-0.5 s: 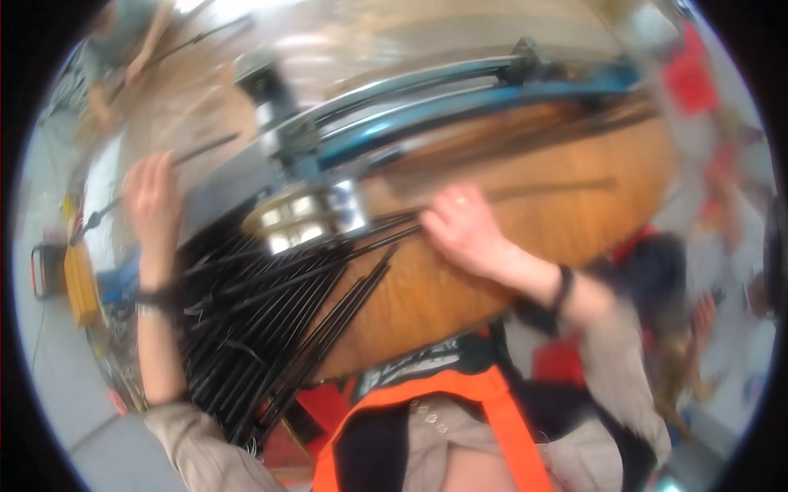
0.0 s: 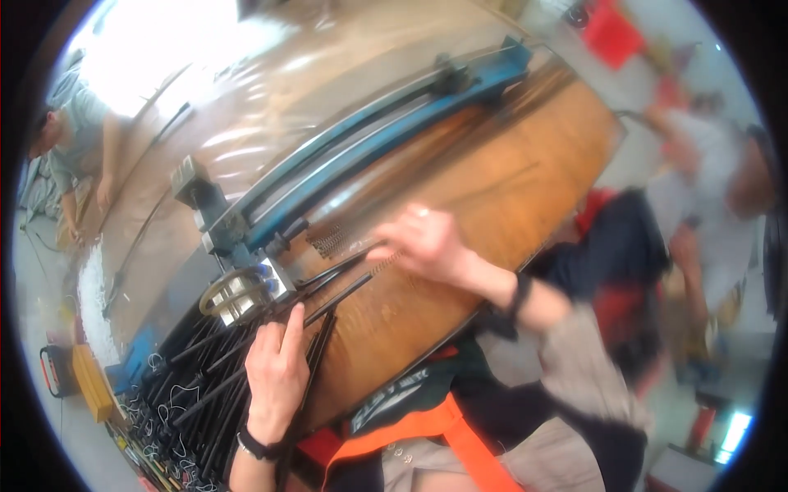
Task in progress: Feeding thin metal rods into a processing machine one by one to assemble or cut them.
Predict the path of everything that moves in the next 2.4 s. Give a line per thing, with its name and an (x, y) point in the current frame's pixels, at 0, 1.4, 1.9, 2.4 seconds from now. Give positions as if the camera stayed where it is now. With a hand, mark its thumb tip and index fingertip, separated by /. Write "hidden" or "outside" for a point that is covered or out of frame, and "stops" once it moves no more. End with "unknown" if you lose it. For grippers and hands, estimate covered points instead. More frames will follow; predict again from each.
black metal rod with fittings: (281, 310) (114, 357) (137, 316) (152, 312)
left hand: (299, 333)/(301, 302) (121, 373)/(106, 355) (193, 252)/(191, 251) (206, 248)/(202, 256)
right hand: (362, 270)/(366, 248) (199, 240)/(204, 233) (410, 93)/(408, 92) (412, 97)/(405, 91)

